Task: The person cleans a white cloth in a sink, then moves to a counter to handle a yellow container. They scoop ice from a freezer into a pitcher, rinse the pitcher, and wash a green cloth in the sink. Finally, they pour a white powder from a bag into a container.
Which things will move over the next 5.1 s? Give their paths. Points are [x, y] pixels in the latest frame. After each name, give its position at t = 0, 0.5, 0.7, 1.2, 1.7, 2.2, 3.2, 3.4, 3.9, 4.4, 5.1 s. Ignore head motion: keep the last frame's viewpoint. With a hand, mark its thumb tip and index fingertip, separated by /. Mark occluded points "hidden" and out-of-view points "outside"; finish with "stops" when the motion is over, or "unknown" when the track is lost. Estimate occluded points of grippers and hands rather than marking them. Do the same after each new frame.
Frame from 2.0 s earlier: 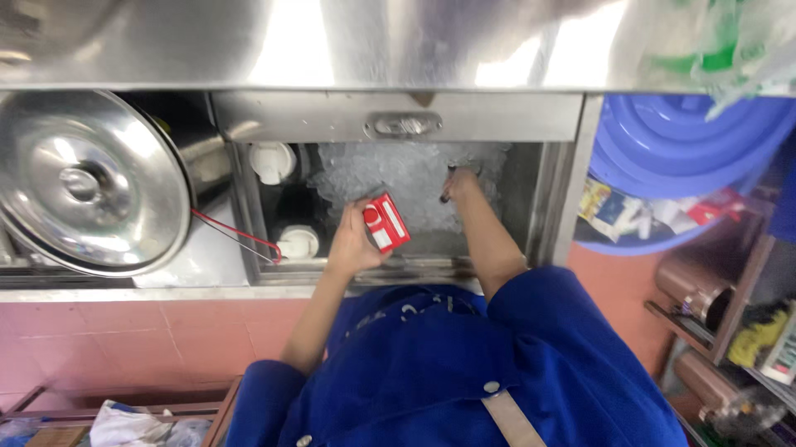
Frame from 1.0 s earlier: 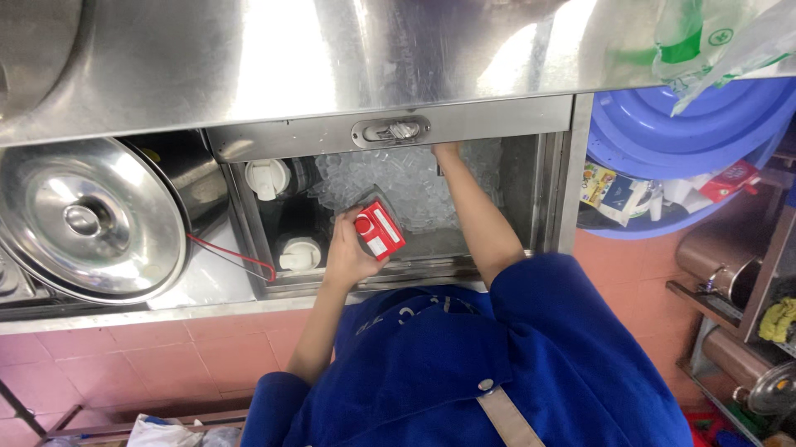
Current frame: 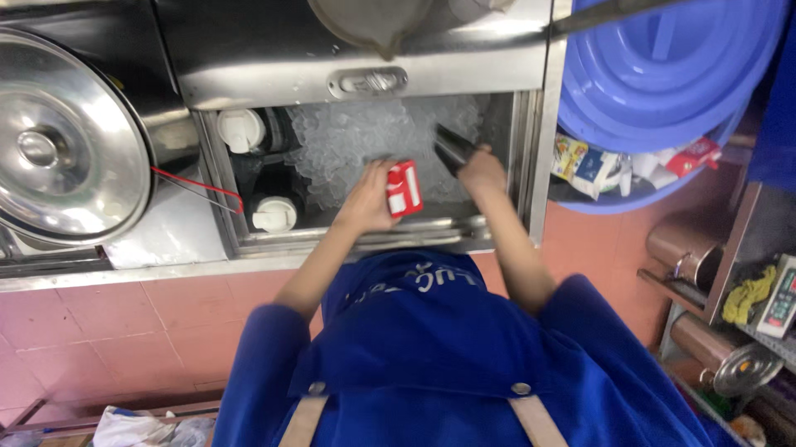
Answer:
red and white carton: [399, 187] [480, 176] [480, 173] [476, 191] stops
metal ice scoop: [455, 149] [554, 188] [545, 186] [429, 151] [446, 114] [450, 142] [586, 204] [613, 217] [555, 181] [581, 178] [486, 195]
dark bottle with white cap: [276, 204] [276, 204] [276, 204] [273, 192] [280, 192] [272, 196] [468, 118] [479, 119] [478, 125] stops
left hand: [401, 212]/[393, 158] [484, 181]/[478, 137] [482, 180]/[473, 136] [302, 204]/[264, 176] [305, 214]/[278, 166] [288, 191]/[274, 160] [444, 143]/[468, 132] [468, 160]/[480, 139] [470, 164]/[455, 103] [434, 112]/[412, 88] [297, 120]/[253, 132]
right hand: [465, 169]/[486, 151] [561, 222]/[565, 202] [554, 216]/[557, 198] [437, 167]/[441, 170] [464, 120]/[468, 101] [463, 171]/[474, 141] [540, 228]/[555, 220] [563, 234]/[579, 231] [527, 208]/[535, 203] [556, 201]/[551, 199] [483, 219]/[483, 217]

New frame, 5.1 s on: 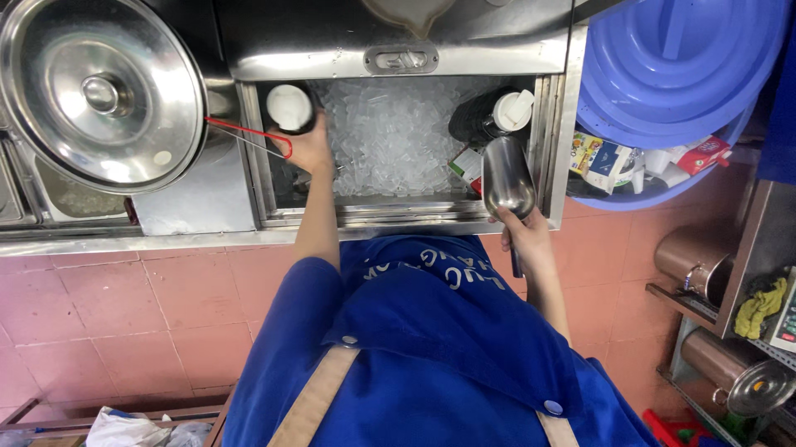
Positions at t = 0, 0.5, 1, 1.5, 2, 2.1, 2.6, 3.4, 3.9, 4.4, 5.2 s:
metal ice scoop: [507, 180] [550, 181] [560, 190] [403, 164] [359, 157] [333, 148] hidden hidden hidden hidden hidden
dark bottle with white cap: [292, 110] [391, 149] [462, 159] [458, 149] [458, 149] [458, 149] hidden hidden hidden hidden hidden
sliding steel ice bin lid: [400, 32] [400, 32] [400, 32] [400, 32] [398, 15] [400, 16] [401, 96] [393, 121] stops
round translucent pitcher lid: [408, 10] [408, 10] [408, 10] [408, 10] [408, 10] [408, 10] [408, 10] [408, 10] [408, 10] [305, 233] [351, 242]
left hand: [323, 112]/[279, 122] [391, 170]/[373, 135] [438, 173]/[467, 141] [357, 154]/[351, 141] [390, 84]/[397, 49] [391, 90]/[397, 61] [396, 175]/[396, 173] [397, 199]/[398, 192] [382, 222]/[380, 211] [301, 247]/[301, 230] [342, 254]/[335, 229]
right hand: [502, 207]/[502, 206] [536, 209]/[534, 206] [542, 215]/[539, 214] [422, 177]/[430, 168] [387, 183]/[399, 141] [405, 171]/[411, 145] [483, 190]/[482, 188] [438, 204]/[439, 200] [404, 182]/[405, 174] [405, 212]/[414, 200] [415, 194]/[421, 188]

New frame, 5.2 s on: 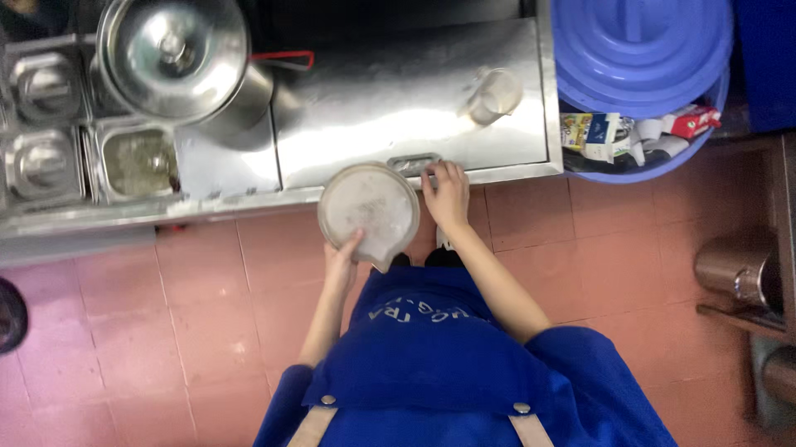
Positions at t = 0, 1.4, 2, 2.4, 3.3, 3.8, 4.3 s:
round translucent pitcher lid: [368, 212] [776, 142] [720, 104] [736, 78] [771, 65] [766, 55] [786, 19]
left hand: [360, 230]/[353, 215] outside [779, 83]/[755, 86] [772, 90]/[768, 83] outside/[785, 34] outside/[795, 19] outside
right hand: [425, 175]/[430, 170] outside outside outside outside outside outside

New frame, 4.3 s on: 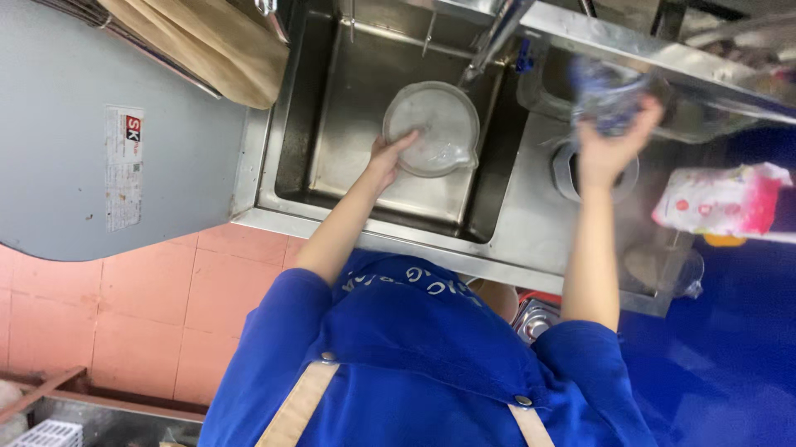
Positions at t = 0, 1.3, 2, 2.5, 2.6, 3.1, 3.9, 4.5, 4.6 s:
round translucent pitcher lid: [432, 129] [441, 112] [451, 114] [420, 126] [419, 128] [404, 129] [418, 145] [394, 121] [389, 129]
clear plastic cup with blue print: [611, 94] [554, 121] [529, 234] [529, 234] [529, 234] [529, 234] [547, 208] [643, 50] [623, 36]
left hand: [415, 129]/[408, 123] [428, 106]/[436, 105] [406, 98]/[434, 104] [382, 106]/[403, 121] [380, 103]/[397, 122] [366, 113]/[406, 111] [408, 121]/[418, 118] [398, 109]/[395, 102] [395, 111]/[392, 105]
right hand: [587, 112]/[654, 84] [549, 144]/[561, 111] [414, 130]/[420, 95] [407, 153]/[414, 125] [429, 138]/[452, 113] [423, 161]/[417, 136] [600, 191]/[588, 200] [638, 63]/[644, 62] [626, 53]/[631, 53]

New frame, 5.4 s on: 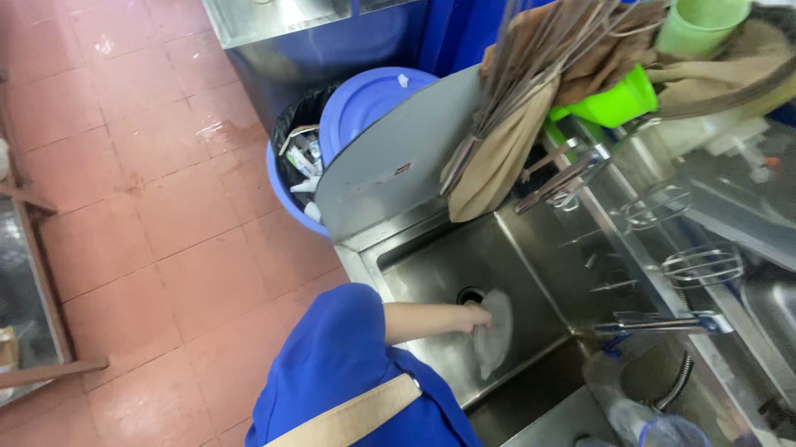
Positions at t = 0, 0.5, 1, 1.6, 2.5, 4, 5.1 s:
round translucent pitcher lid: [493, 333] [488, 348] [482, 326] [473, 306] [515, 323] [525, 366] [503, 370]
clear plastic cup with blue print: [655, 427] [534, 338] [589, 424] outside outside hidden hidden
dark scouring pad: outside outside outside outside outside outside [533, 372]
left hand: [501, 320]/[497, 316] [495, 327]/[505, 322] [485, 317]/[495, 319] [472, 305]/[458, 321] [510, 286]/[496, 295] [520, 361]/[521, 345] [486, 380]/[504, 376]
right hand: [639, 388]/[646, 388] [538, 359]/[542, 360] [583, 383]/[570, 383] outside [643, 431]/[686, 437] outside [528, 356]/[538, 362]

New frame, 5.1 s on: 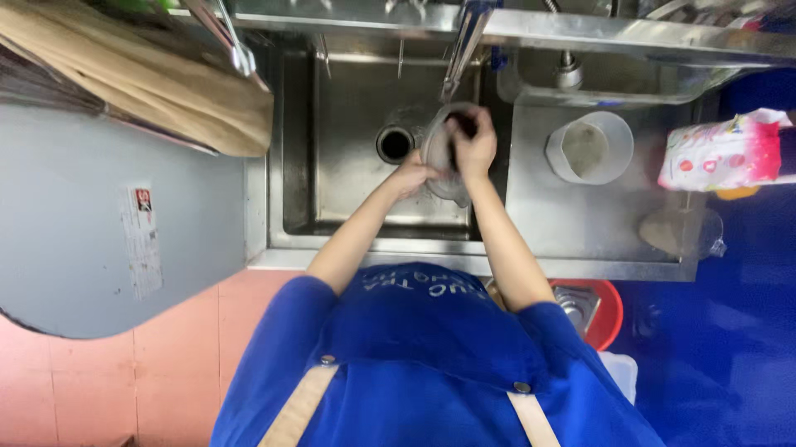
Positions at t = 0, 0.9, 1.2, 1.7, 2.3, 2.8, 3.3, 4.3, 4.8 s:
round translucent pitcher lid: [448, 151] [444, 145] [441, 148] [437, 152] [417, 128] [417, 135] [423, 137] [475, 160] [458, 154]
dark scouring pad: [463, 127] [447, 161] [452, 151] [444, 160] [534, 134] [575, 156] stops
left hand: [446, 174]/[454, 154] [437, 169]/[441, 148] [434, 170]/[439, 151] [430, 169]/[437, 147] [401, 131]/[400, 124] [393, 122]/[392, 128] [394, 128]/[395, 132] [464, 132]/[455, 147] [434, 140]/[431, 142]
right hand: [443, 124]/[454, 118] [432, 122]/[446, 126] [435, 114]/[446, 118] [426, 123]/[438, 125] [554, 96]/[567, 99] [603, 35]/[626, 43] [591, 58]/[619, 37] [566, 107]/[643, 76] [492, 134]/[500, 125]

